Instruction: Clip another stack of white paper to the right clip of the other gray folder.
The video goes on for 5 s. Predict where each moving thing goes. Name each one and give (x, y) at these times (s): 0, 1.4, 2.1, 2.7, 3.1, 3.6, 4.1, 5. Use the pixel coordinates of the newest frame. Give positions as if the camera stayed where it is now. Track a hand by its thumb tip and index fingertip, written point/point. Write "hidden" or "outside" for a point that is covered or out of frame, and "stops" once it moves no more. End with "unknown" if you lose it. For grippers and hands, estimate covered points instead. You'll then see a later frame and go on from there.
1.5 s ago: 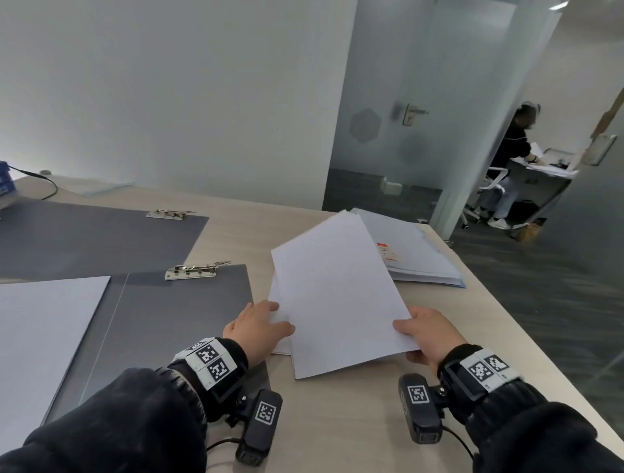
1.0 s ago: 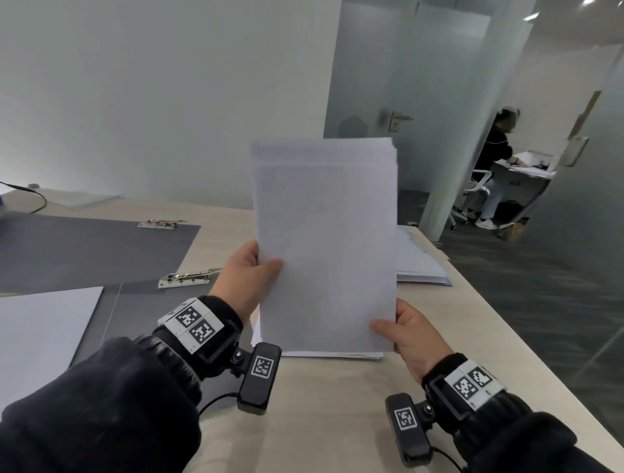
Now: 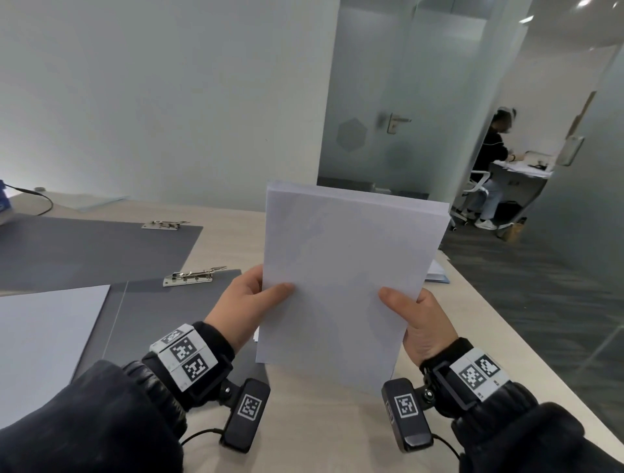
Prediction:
stack of white paper: (345, 287) (343, 291) (216, 325) (181, 352) (184, 340) (185, 341) (186, 343) (181, 345)
left hand: (291, 286)/(295, 271) (308, 300)/(309, 280) (177, 322)/(186, 321) (110, 351)/(128, 342) (123, 335)/(136, 330) (127, 304)/(127, 302) (163, 315)/(162, 296) (159, 331)/(161, 305)
right hand: (385, 299)/(369, 282) (374, 287)/(372, 275) (272, 302)/(264, 303) (244, 320)/(236, 308) (244, 312)/(240, 300) (239, 301)/(239, 298) (214, 290)/(211, 291) (194, 273)/(189, 254)

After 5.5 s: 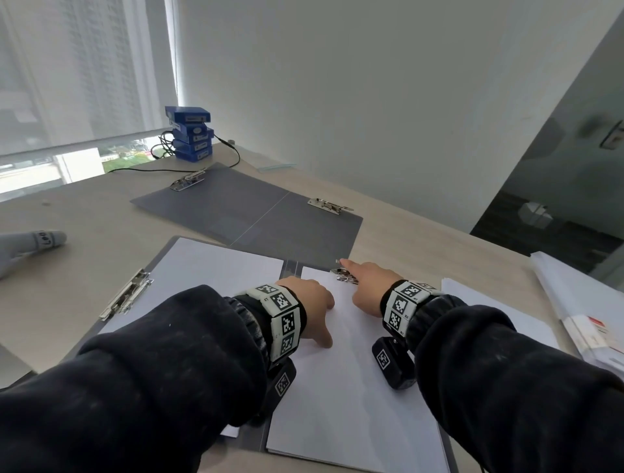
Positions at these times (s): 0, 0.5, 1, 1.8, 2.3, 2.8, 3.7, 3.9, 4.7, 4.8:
stack of white paper: (346, 366) (347, 365) (348, 367) (353, 370) (352, 367) (352, 367) (352, 367) (352, 367) (387, 443) (389, 437)
gray folder with metal clips: (278, 336) (278, 336) (278, 336) (278, 336) (278, 336) (273, 348) (282, 408) (325, 415) (382, 363) (384, 357)
left hand: (332, 340)/(330, 305) (332, 340)/(327, 310) (332, 341)/(330, 306) (334, 340)/(335, 302) (268, 319)/(273, 297) (134, 334)/(126, 320) (193, 224)/(198, 192) (299, 232)/(341, 262) (320, 349)/(316, 343) (329, 342)/(327, 324)
right hand: (363, 290)/(339, 257) (363, 295)/(336, 263) (371, 298)/(337, 264) (363, 334)/(351, 298) (376, 386)/(368, 359) (370, 396)/(369, 370) (366, 372)/(369, 366) (447, 300)/(397, 316) (452, 402)/(441, 393) (452, 399)/(442, 393)

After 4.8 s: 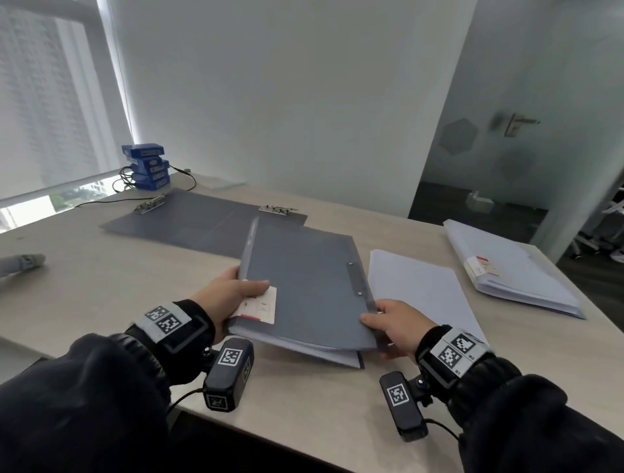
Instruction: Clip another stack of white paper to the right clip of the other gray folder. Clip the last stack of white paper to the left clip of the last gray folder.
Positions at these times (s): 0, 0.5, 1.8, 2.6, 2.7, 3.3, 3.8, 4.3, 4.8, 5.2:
stack of white paper: (419, 293) (419, 293) (419, 293) (419, 293) (413, 313) (401, 326) (394, 329) (425, 225) (425, 268) (421, 264)
gray folder with metal clips: (304, 291) (341, 232) (536, 241) (570, 242) stops
left hand: (266, 290)/(265, 280) (307, 251)/(296, 237) (397, 310)/(384, 284) (398, 312)/(374, 279) (396, 310)/(374, 285) (382, 312)/(375, 291) (363, 307)/(346, 279) (379, 236)/(385, 222) (385, 257)/(387, 245) (375, 264)/(379, 262)
right hand: (361, 316)/(356, 315) (391, 282)/(386, 290) (547, 285)/(552, 296) (508, 314)/(501, 316) (495, 315)/(489, 317) (470, 314)/(469, 312) (439, 342)/(429, 328) (467, 269)/(466, 255) (461, 274)/(460, 263) (450, 287)/(446, 276)

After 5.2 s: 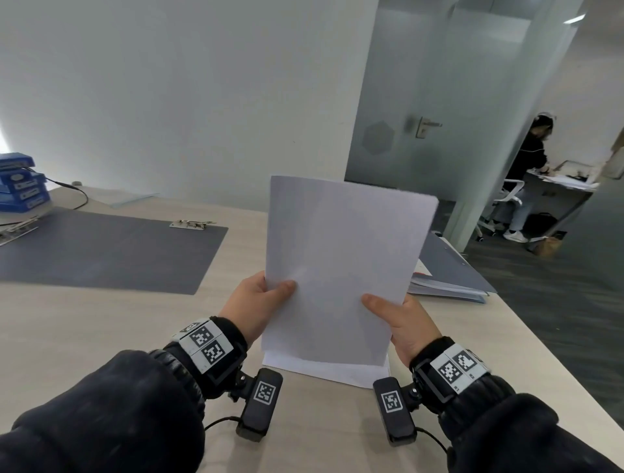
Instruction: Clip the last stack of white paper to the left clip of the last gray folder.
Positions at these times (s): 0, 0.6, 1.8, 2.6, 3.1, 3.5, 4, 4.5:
stack of white paper: (341, 273) (317, 266) (184, 273) (91, 329) (98, 341) (102, 340) (98, 340) (90, 345)
gray folder with metal clips: (105, 251) (94, 249) (125, 329) (198, 296) (177, 301) (174, 302) (169, 303) (169, 303)
left hand: (290, 283)/(295, 280) (189, 290)/(176, 276) (92, 379)/(118, 370) outside outside outside/(5, 341) outside outside
right hand: (364, 298)/(360, 287) (351, 303)/(345, 302) (228, 300)/(224, 300) (152, 337)/(149, 339) (158, 322)/(170, 308) (185, 330)/(169, 321) stops

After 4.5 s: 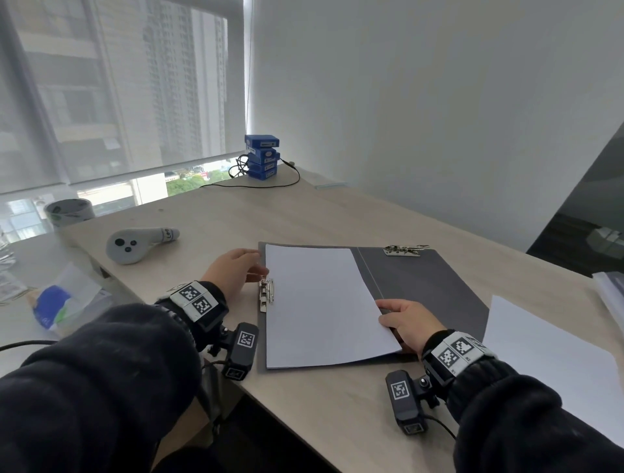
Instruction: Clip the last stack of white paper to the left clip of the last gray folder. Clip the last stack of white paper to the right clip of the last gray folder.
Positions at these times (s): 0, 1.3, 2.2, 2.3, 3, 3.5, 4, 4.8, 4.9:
stack of white paper: (322, 306) (325, 302) (335, 296) stops
stack of white paper: (551, 356) (551, 356) (551, 356) (551, 356) (560, 389) (560, 390) (565, 395) (575, 410) (579, 413)
gray folder with metal clips: (376, 293) (379, 294) (421, 308) stops
left hand: (258, 261)/(264, 258) (269, 305)/(262, 272) (397, 318)/(401, 310) (443, 348)/(448, 339) (559, 402)/(540, 378) (530, 394)/(516, 371) (563, 406)/(528, 372) (579, 391)/(567, 383) (596, 399)/(580, 376)
right hand: (384, 324)/(373, 308) (386, 321)/(374, 305) (515, 363)/(501, 353) (558, 385)/(541, 373) outside outside outside outside outside

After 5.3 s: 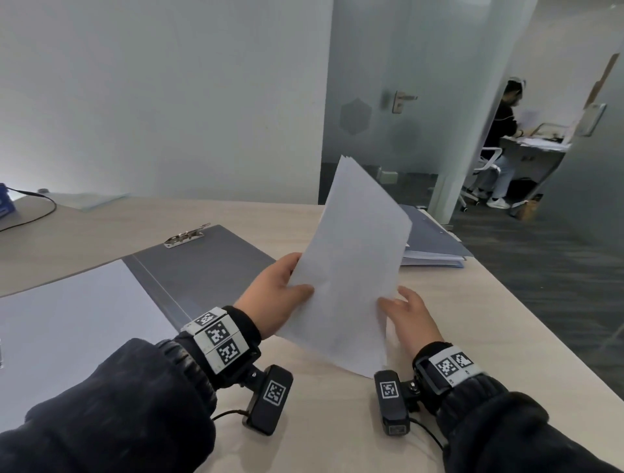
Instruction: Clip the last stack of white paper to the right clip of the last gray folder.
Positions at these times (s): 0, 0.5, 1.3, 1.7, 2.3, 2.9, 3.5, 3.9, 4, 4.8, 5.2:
stack of white paper: (349, 271) (321, 254) (315, 258) (333, 268) (341, 250) (285, 354) (280, 346) (287, 340) stops
gray folder with metal clips: (161, 295) (161, 295) (161, 295) (149, 274) (213, 353) (195, 335) stops
left hand: (309, 287)/(321, 265) (263, 273)/(266, 253) (265, 267)/(271, 261) (241, 294)/(230, 284) (239, 323)/(260, 331) (232, 321)/(241, 319) (218, 322)/(225, 321) (218, 307)/(223, 311) (218, 302)/(222, 303) (219, 293)/(220, 291) (215, 298)/(217, 299)
right hand: (378, 300)/(393, 289) (360, 271)/(353, 258) (353, 282)/(346, 264) (367, 287)/(360, 276) (371, 280)/(365, 270) (337, 314)/(332, 318) (326, 303)/(325, 306) (327, 296)/(322, 298) (327, 293)/(323, 297) (321, 278)/(320, 283) (299, 262)/(301, 256)

